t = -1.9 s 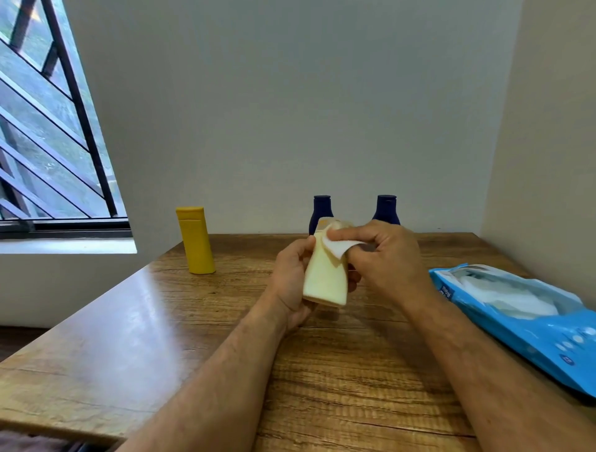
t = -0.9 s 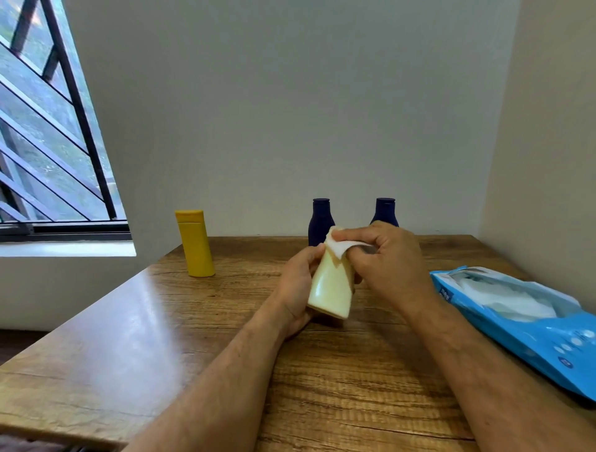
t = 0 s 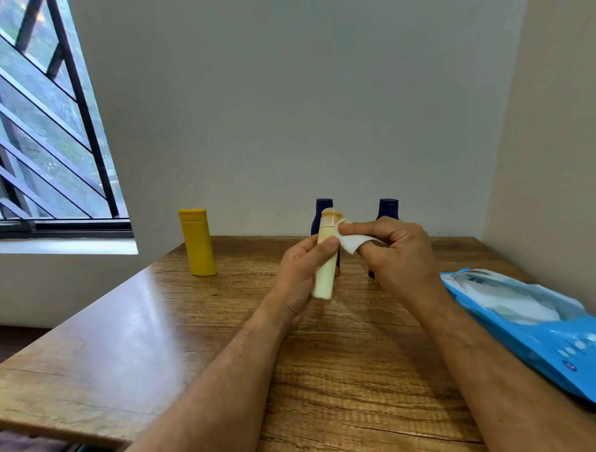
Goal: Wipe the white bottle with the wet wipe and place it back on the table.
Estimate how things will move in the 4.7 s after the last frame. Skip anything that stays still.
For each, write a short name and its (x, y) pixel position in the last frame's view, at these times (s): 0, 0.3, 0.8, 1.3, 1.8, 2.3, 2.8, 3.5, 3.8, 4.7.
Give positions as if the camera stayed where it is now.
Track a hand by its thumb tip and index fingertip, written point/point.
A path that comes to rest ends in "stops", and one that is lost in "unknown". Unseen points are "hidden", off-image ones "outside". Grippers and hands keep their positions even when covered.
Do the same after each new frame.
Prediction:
cream-white bottle: (327, 254) (321, 258) (331, 264) (331, 265) (325, 259) (327, 261) (320, 256) (330, 267) (331, 265) (313, 255)
white wet wipe: (352, 240) (356, 238) (356, 237) (378, 225) (367, 229) (362, 234) (365, 233) (368, 229) (369, 233) (350, 246)
left hand: (339, 242)/(344, 242) (353, 261)/(329, 238) (350, 274)/(339, 243) (353, 277)/(338, 249) (350, 265)/(331, 242) (351, 269)/(334, 243) (344, 266)/(330, 241) (348, 279)/(317, 243) (346, 277)/(317, 243) (331, 255)/(296, 236)
right hand: (356, 238)/(342, 222) (362, 237)/(347, 220) (353, 235)/(340, 224) (369, 221)/(358, 219) (367, 225)/(352, 218) (360, 233)/(343, 228) (363, 229)/(348, 222) (367, 226)/(351, 220) (361, 229)/(347, 232) (351, 244)/(337, 243)

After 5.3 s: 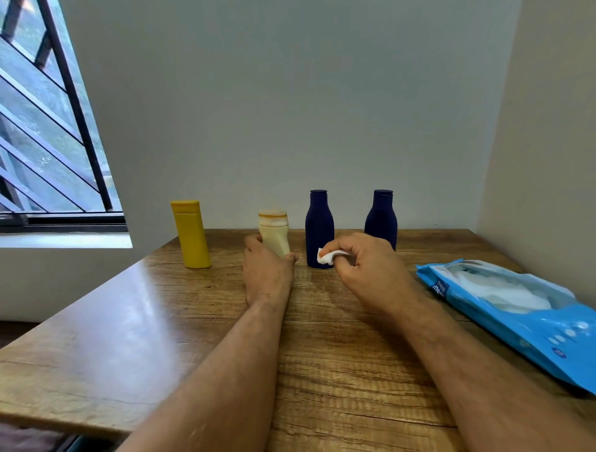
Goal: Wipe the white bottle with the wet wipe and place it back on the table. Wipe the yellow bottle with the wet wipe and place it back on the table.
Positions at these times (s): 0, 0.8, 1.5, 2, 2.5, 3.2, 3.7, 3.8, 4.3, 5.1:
cream-white bottle: (275, 238) (273, 236) (262, 230) stops
yellow lotion bottle: (191, 234) (191, 234) (191, 234) (197, 231) (291, 223) (296, 237) (299, 242) (296, 242) (311, 252) (311, 254)
white wet wipe: (331, 256) (330, 259) (328, 262) (325, 262) (340, 238) (342, 226) (330, 240) (324, 254) (340, 238) (323, 254)
left hand: (295, 252)/(259, 238) (292, 259)/(250, 244) (224, 239)/(170, 225) (217, 233)/(186, 233) (291, 226)/(292, 218) (289, 232)/(318, 235) (292, 235)/(319, 239) (289, 234)/(315, 236) (302, 242)/(332, 248) (305, 241)/(333, 247)
right hand: (333, 254)/(317, 249) (332, 259)/(316, 251) (329, 263)/(313, 253) (326, 261)/(312, 253) (340, 240)/(327, 227) (341, 226)/(330, 216) (329, 238)/(316, 225) (317, 251)/(308, 242) (335, 233)/(330, 221) (318, 252)/(307, 236)

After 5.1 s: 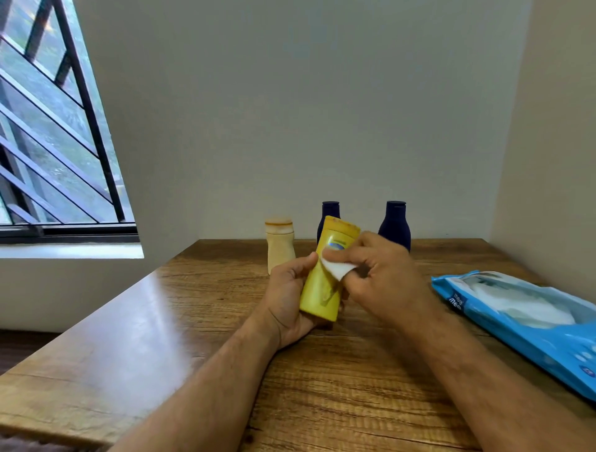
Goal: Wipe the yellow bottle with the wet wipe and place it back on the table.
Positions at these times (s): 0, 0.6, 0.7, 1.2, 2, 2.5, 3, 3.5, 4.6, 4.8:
white wet wipe: (338, 267) (331, 275) (320, 301) (343, 263) (333, 275) (330, 274) (347, 243) (336, 263) (347, 258) (370, 231)
left hand: (319, 254)/(347, 260) (311, 246)/(344, 255) (306, 245)/(340, 256) (318, 248)/(351, 264) (309, 235)/(349, 256) (311, 241)/(349, 256) (312, 241)/(342, 256) (306, 239)/(337, 250) (326, 245)/(329, 235) (332, 255)/(320, 229)
right hand: (333, 265)/(321, 249) (322, 269)/(312, 260) (305, 297)/(298, 290) (338, 259)/(326, 242) (330, 274)/(310, 263) (324, 270)/(314, 262) (344, 245)/(333, 231) (331, 260)/(320, 249) (348, 259)/(331, 250) (369, 230)/(356, 216)

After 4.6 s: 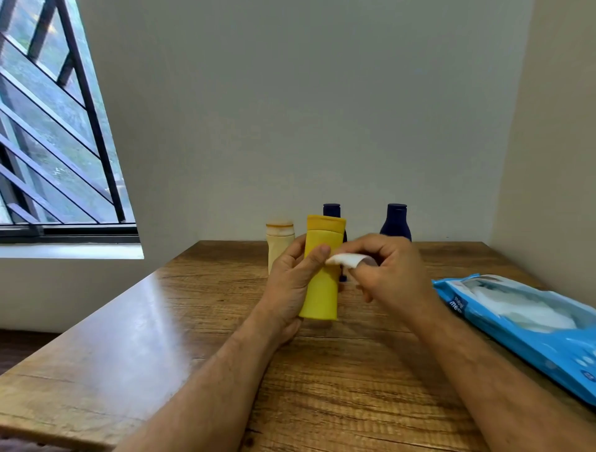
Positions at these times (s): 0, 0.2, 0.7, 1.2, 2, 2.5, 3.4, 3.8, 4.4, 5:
yellow lotion bottle: (323, 268) (320, 271) (326, 260) (321, 257) (325, 265) (322, 262) (326, 260) (285, 261) (279, 244) (279, 244)
white wet wipe: (348, 260) (371, 234) (371, 237) (366, 240) (360, 251) (359, 256) (367, 247) (352, 258) (345, 259) (356, 247)
left hand: (328, 247)/(330, 237) (333, 257)/(321, 231) (340, 269)/(335, 237) (331, 266)/(331, 235) (332, 277)/(336, 242) (331, 272)/(331, 242) (343, 270)/(335, 236) (304, 233)/(296, 237) (260, 226)/(281, 229) (281, 231)/(285, 227)
right hand: (349, 261)/(333, 252) (371, 232)/(358, 219) (365, 223)/(356, 221) (369, 235)/(353, 226) (352, 242)/(345, 236) (348, 245)/(342, 239) (359, 235)/(354, 229) (345, 249)/(337, 240) (339, 252)/(330, 238) (352, 239)/(343, 239)

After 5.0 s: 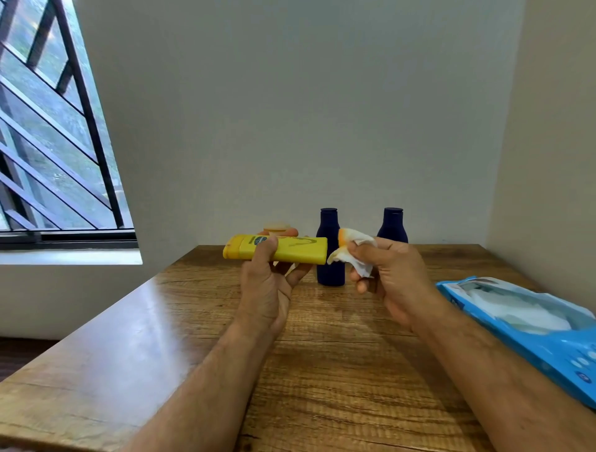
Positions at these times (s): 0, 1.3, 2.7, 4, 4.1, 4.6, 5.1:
yellow lotion bottle: (277, 249) (282, 248) (292, 249) (322, 287) (317, 283) (312, 276) (317, 273)
white wet wipe: (353, 251) (344, 257) (354, 249) (328, 264) (321, 281) (321, 269) (328, 261)
left hand: (278, 236)/(283, 232) (286, 235)/(294, 229) (294, 244)/(294, 228) (317, 258)/(340, 266) (309, 253)/(334, 264) (301, 258)/(320, 252) (313, 261)/(313, 227)
right hand: (349, 243)/(340, 244) (335, 259)/(335, 245) (348, 249)/(350, 237) (338, 267)/(319, 248) (330, 282)/(309, 266) (333, 272)/(314, 254) (337, 263)/(322, 245)

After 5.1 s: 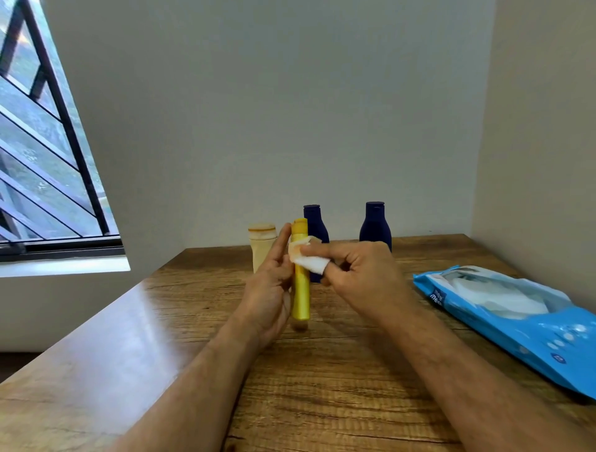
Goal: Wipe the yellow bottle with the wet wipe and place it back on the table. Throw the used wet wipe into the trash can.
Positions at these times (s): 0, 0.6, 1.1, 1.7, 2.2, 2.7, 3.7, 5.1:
yellow lotion bottle: (301, 270) (299, 271) (309, 279) (310, 272) (291, 259) (236, 256) (221, 252) (219, 253)
white wet wipe: (308, 258) (316, 260) (321, 247) (329, 239) (318, 264) (305, 282) (309, 285) (322, 276)
left hand: (295, 259)/(295, 225) (298, 245)/(315, 246) (293, 252)/(320, 262) (321, 271)/(313, 239) (310, 284)/(285, 238) (257, 261)/(219, 244) (243, 270)/(207, 266) (281, 297)/(265, 295)
right hand: (318, 260)/(302, 242) (319, 261)/(304, 244) (332, 248)/(315, 231) (343, 242)/(326, 224) (330, 265)/(308, 251) (317, 282)/(296, 271) (322, 282)/(300, 272) (334, 276)/(318, 267)

